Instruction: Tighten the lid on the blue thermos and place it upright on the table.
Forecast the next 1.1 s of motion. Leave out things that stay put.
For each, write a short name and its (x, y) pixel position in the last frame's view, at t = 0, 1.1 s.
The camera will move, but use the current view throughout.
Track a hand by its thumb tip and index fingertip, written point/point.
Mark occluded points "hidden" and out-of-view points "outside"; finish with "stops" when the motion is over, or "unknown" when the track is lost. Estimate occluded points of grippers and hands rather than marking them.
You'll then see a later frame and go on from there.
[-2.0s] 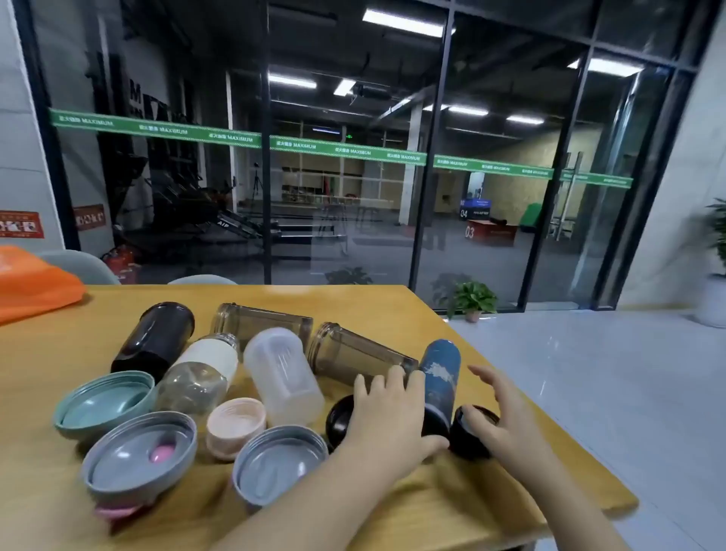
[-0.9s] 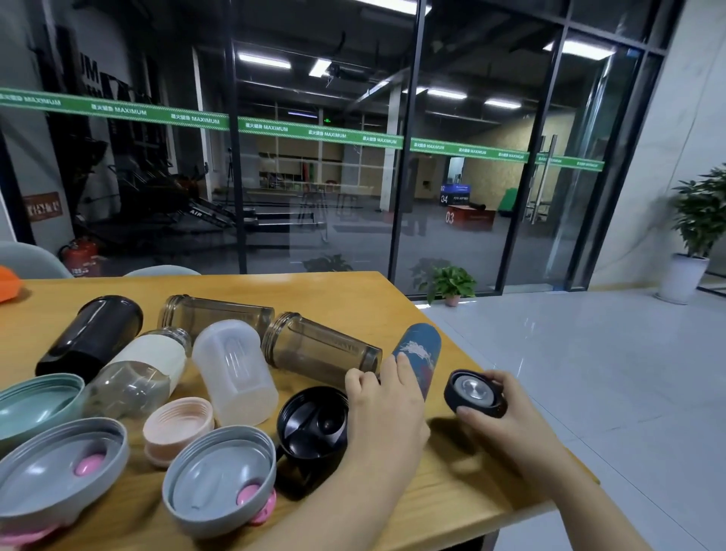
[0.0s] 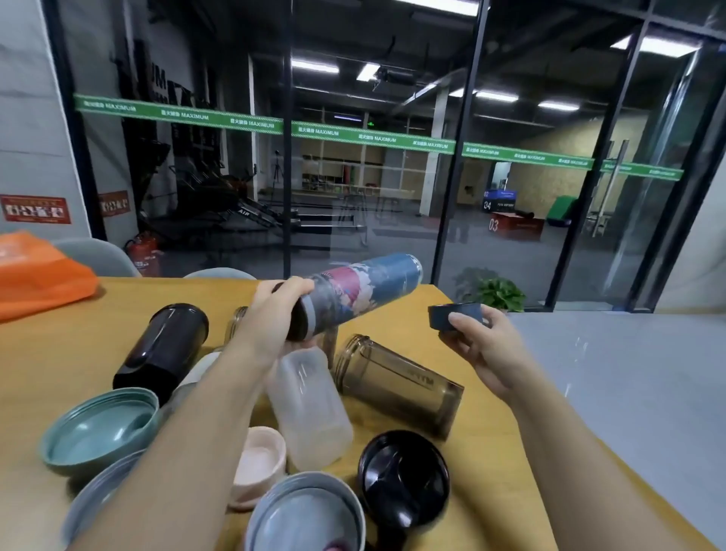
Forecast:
blue floral thermos: (354, 293) (315, 283)
dark blue thermos lid: (455, 317) (416, 283)
left hand: (317, 279)/(305, 284) (227, 237)/(251, 264)
right hand: (447, 318)/(450, 304) (418, 308)/(407, 261)

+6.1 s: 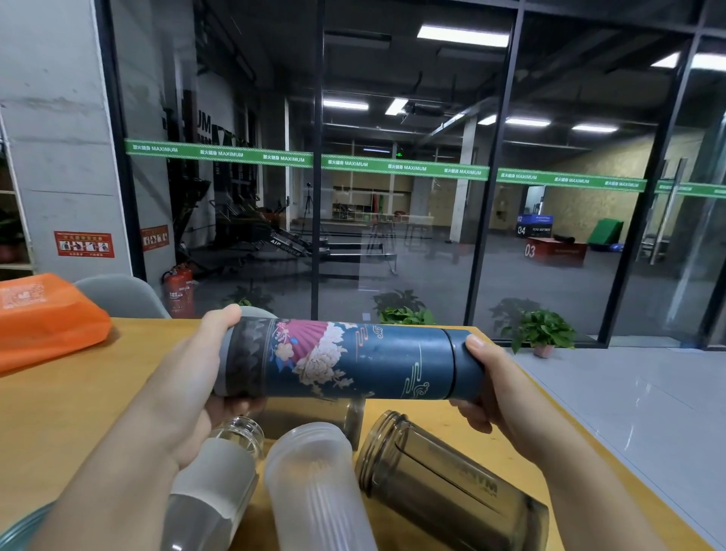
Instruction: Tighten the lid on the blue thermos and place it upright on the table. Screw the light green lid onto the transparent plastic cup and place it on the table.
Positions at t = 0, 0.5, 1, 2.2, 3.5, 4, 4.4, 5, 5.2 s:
blue floral thermos: (338, 359) (364, 358) (353, 343) (404, 277) (425, 360) stops
dark blue thermos lid: (466, 365) (481, 378) (467, 350) (485, 196) (436, 286) (439, 290) stops
left hand: (248, 301)/(271, 329) (277, 292)/(299, 314) (257, 287)/(281, 319) (286, 311)/(305, 318) (283, 317)/(301, 314) (281, 315)/(304, 317) (280, 313)/(301, 317) (235, 308)/(246, 311) (245, 361)/(254, 353)
right hand: (457, 336)/(436, 360) (469, 339)/(454, 397) (465, 321)/(429, 360) (409, 243)/(429, 246) (402, 337)/(446, 312) (404, 341)/(450, 319) (404, 344)/(443, 326) (365, 387)/(409, 331) (318, 436)/(365, 375)

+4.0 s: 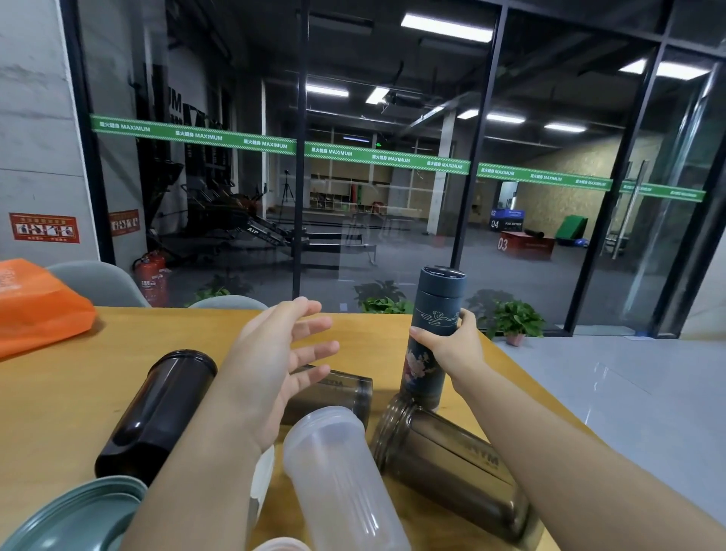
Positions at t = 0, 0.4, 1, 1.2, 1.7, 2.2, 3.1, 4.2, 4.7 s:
frosted transparent plastic cup: (343, 483) (343, 483) (343, 483) (343, 483) (340, 495) (337, 477) (304, 486) (316, 474) (339, 453)
light green lid: (77, 518) (77, 518) (77, 518) (77, 518) (77, 518) (77, 518) (85, 540) (95, 527) (101, 504)
left hand: (307, 303)/(326, 305) (306, 301)/(324, 305) (265, 295)/(276, 298) (273, 347)/(283, 339) (194, 446)/(241, 423) (146, 491)/(177, 450) outside/(94, 457) (140, 540)/(73, 474) (145, 489)/(65, 428)
right hand: (408, 329)/(449, 308) (409, 331)/(443, 315) (386, 371)/(422, 319) (345, 417)/(381, 360) (304, 491)/(364, 438) (311, 488)/(364, 426) outside/(331, 394) (290, 544)/(352, 383) (316, 514)/(373, 373)

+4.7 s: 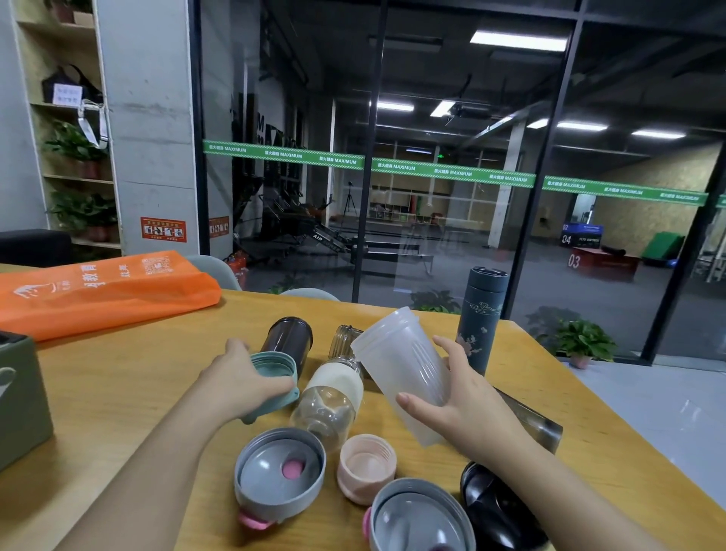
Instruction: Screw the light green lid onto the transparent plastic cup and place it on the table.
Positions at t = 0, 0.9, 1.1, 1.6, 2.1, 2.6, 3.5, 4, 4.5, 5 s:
frosted transparent plastic cup: (407, 371) (439, 343) (438, 344) (446, 361) (438, 370) (431, 380) (436, 389) (432, 383) (431, 381) (430, 377)
light green lid: (270, 384) (347, 309) (359, 308) (386, 315) (402, 352) (398, 374) (389, 381) (383, 383) stops
left hand: (293, 379)/(245, 345) (309, 308)/(340, 310) (318, 314)/(345, 319) (364, 337)/(362, 320) (401, 364)/(389, 341) (394, 368)/(391, 348) (388, 364)/(391, 343) (383, 363)/(385, 345) (383, 365)/(383, 346) (383, 359)/(382, 346)
right hand: (395, 395)/(431, 328) (429, 374)/(454, 319) (435, 386)/(456, 321) (444, 410)/(457, 336) (435, 422)/(443, 347) (427, 431)/(427, 352) (452, 392)/(450, 356) (475, 399)/(451, 367) (481, 353)/(437, 378) (463, 393)/(446, 373)

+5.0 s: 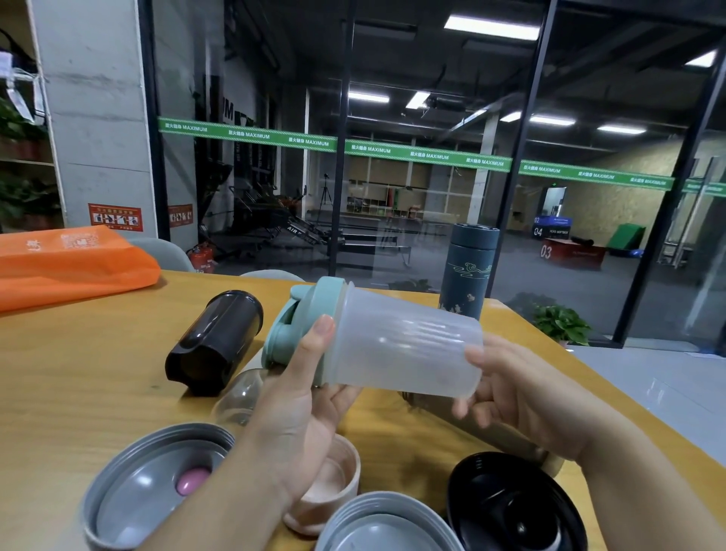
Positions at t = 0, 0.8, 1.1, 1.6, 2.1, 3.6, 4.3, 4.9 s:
left hand: (337, 320)/(340, 307) (327, 319)/(335, 301) (345, 320)/(343, 306) (350, 320)/(343, 305) (339, 320)/(339, 304) (325, 324)/(335, 304) (323, 328)/(336, 305) (318, 322)/(336, 302)
right hand: (454, 362)/(428, 343) (457, 382)/(439, 307) (459, 326)/(427, 354) (464, 327)/(423, 330) (458, 330)/(422, 342) (479, 315)/(417, 369) (457, 340)/(428, 332) (468, 321)/(427, 319)

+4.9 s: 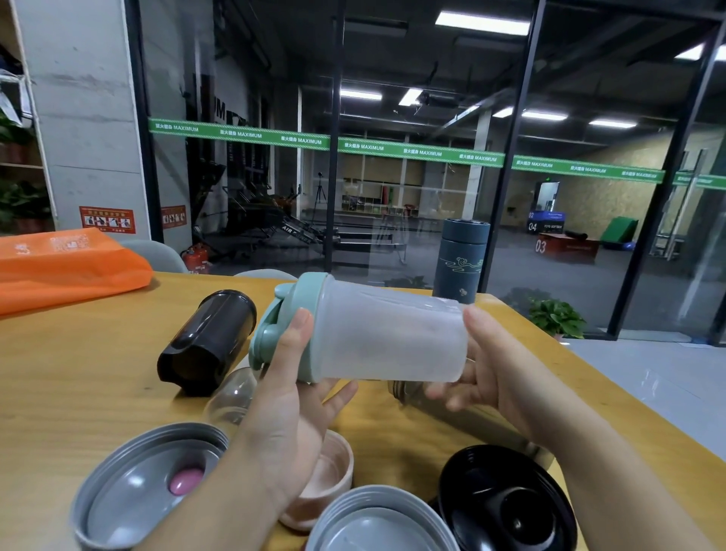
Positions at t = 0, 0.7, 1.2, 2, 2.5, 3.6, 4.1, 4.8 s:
frosted transparent plastic cup: (392, 333) (393, 329) (395, 331) (395, 337) (401, 335) (411, 351) (488, 309) (539, 339)
light green lid: (293, 324) (293, 323) (295, 323) (296, 328) (303, 326) (389, 259) (501, 227) (555, 279)
left hand: (307, 319)/(326, 299) (313, 313)/(327, 297) (313, 321)/(330, 301) (318, 319)/(327, 299) (325, 320)/(345, 300) (351, 341)/(367, 302) (429, 450)/(436, 448) (430, 509)/(431, 503)
right hand: (457, 314)/(418, 314) (452, 333)/(428, 315) (449, 321)/(423, 319) (445, 336)/(439, 326) (442, 350)/(431, 320) (412, 392)/(401, 341) (456, 339)/(497, 291) (506, 352)/(543, 332)

